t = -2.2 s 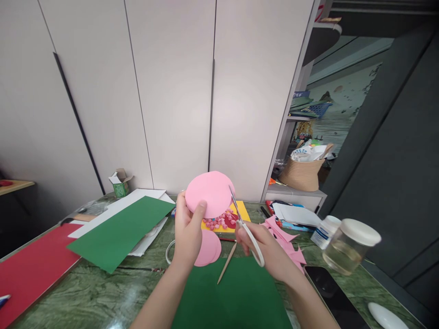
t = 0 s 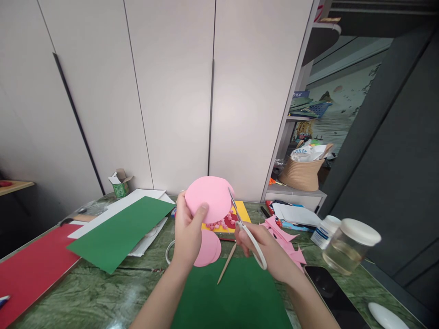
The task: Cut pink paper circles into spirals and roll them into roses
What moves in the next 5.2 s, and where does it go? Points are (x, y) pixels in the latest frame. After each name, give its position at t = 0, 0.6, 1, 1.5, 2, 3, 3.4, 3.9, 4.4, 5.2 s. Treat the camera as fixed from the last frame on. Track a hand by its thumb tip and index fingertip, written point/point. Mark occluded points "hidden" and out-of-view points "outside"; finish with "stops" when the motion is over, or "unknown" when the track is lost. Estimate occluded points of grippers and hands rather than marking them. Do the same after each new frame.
white-handled scissors: (243, 226) (242, 226) (242, 226) (243, 227) (244, 228) (255, 224) (252, 225) stops
right hand: (236, 230)/(243, 249) (236, 231)/(243, 249) (235, 234)/(244, 250) (237, 231)/(243, 248) (239, 235)/(247, 249) (248, 230)/(256, 246) (244, 228)/(253, 245) stops

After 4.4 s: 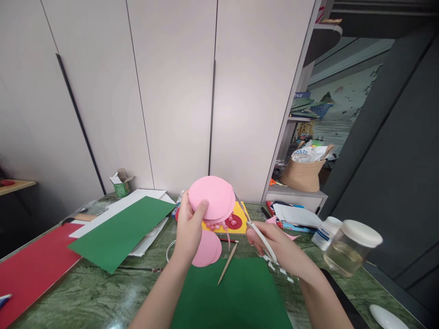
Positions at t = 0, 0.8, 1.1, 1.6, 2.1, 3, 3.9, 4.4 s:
white-handled scissors: (252, 225) (251, 225) (251, 225) (251, 225) (251, 225) (271, 220) (298, 240) (294, 239)
right hand: (245, 229)/(254, 247) (245, 228)/(252, 246) (246, 229)/(252, 247) (244, 228)/(251, 247) (245, 228)/(253, 248) (269, 224)/(277, 238) (304, 246)/(299, 240) (304, 237)/(292, 230)

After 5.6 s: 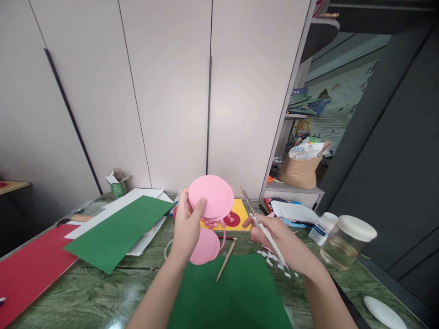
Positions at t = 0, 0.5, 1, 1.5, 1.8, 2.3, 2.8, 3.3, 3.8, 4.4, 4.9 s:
pink paper circle: (211, 196) (208, 195) (206, 194) (206, 193) (208, 194) (208, 195) (200, 192) (209, 199) (210, 199) (209, 197) (207, 195)
white-handled scissors: (259, 224) (251, 230) (251, 226) (260, 199) (261, 197) (254, 223) (247, 223) stops
left hand: (204, 198)/(201, 191) (202, 196)/(199, 190) (201, 196)/(196, 188) (199, 195)/(195, 187) (202, 196)/(197, 188) (201, 196)/(197, 188) (195, 195)/(192, 190) (203, 199)/(200, 191) stops
right hand: (250, 228)/(250, 235) (243, 235)/(249, 251) (248, 235)/(249, 239) (264, 209)/(263, 200) (266, 208)/(264, 197) (255, 226)/(252, 232) (249, 227)/(247, 234) (247, 225)/(246, 229) (248, 224)/(248, 231) stops

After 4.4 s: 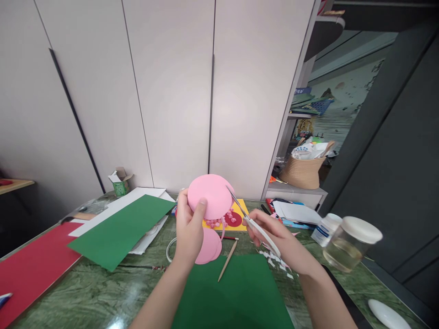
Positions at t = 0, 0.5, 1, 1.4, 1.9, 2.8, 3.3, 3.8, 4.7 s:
left hand: (203, 198)/(200, 191) (201, 196)/(199, 191) (213, 201)/(204, 189) (213, 201)/(204, 188) (209, 200)/(203, 189) stops
right hand: (250, 224)/(251, 233) (249, 225)/(249, 233) (246, 222)/(246, 229) stops

